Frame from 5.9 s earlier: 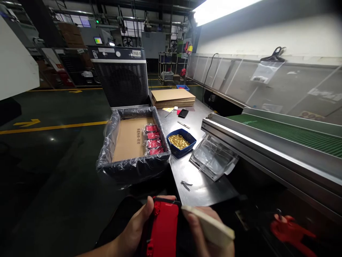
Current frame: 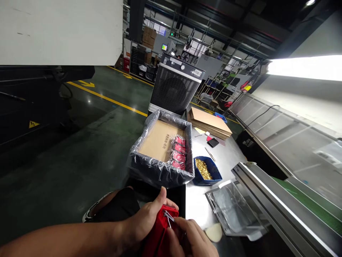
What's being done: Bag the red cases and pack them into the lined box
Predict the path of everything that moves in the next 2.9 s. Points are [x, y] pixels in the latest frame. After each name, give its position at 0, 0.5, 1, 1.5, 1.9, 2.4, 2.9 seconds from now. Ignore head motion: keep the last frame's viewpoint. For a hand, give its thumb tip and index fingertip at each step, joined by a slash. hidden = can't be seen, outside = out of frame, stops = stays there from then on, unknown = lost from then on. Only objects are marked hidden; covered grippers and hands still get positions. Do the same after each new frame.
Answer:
red and black case: [162, 232] [162, 234] [181, 241] outside [175, 241] [177, 231] [186, 239]
small metal clippers: hidden hidden [209, 230] [195, 224] [207, 215] [197, 218] [197, 218]
left hand: [164, 186]/[177, 210] [166, 187]/[177, 214] [171, 215]/[169, 198] outside/[187, 250] outside/[174, 231] [174, 252]/[173, 220] [184, 243]/[166, 237]

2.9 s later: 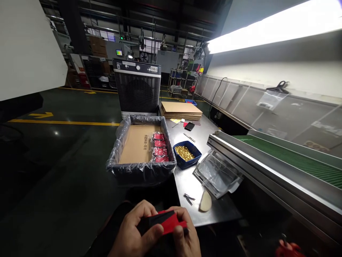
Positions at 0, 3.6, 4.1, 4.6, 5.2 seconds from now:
red and black case: [167, 223] [123, 239] [118, 228] [130, 237] outside
clear plastic bag: hidden hidden hidden [199, 172] [170, 218]
left hand: [161, 227]/[149, 231] outside/[143, 213] [102, 224]/[139, 196] outside/[139, 224] [134, 227]/[140, 242]
right hand: [179, 226]/[168, 218] [207, 171]/[210, 174] unknown

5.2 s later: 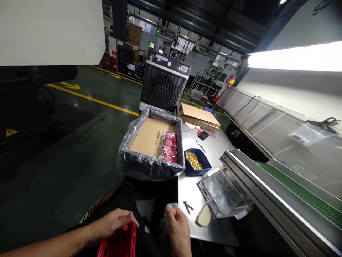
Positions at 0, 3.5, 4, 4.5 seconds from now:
red and black case: [119, 243] [154, 200] [141, 199] [154, 141]
clear plastic bag: [169, 218] [153, 199] [142, 197] [154, 141]
left hand: [137, 213]/[137, 229] [136, 219]/[138, 236] [138, 184]/[145, 206] [163, 139]/[156, 131]
right hand: [169, 204]/[171, 220] [154, 222]/[152, 222] unknown

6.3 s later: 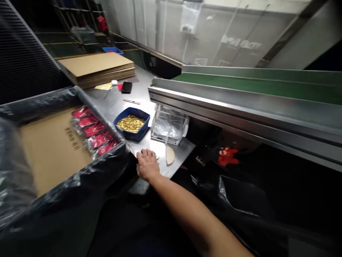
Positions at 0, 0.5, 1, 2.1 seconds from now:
red and black case: [82, 113] [82, 113] [82, 113] [68, 106]
clear plastic bag: [81, 114] [81, 114] [81, 114] [70, 107]

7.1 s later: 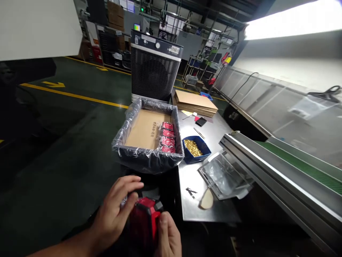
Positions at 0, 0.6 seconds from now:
clear plastic bag: [140, 214] [149, 218]
left hand: [139, 194]/[143, 185] [137, 234]/[157, 189]
right hand: [164, 213]/[154, 233] [174, 199]/[161, 200]

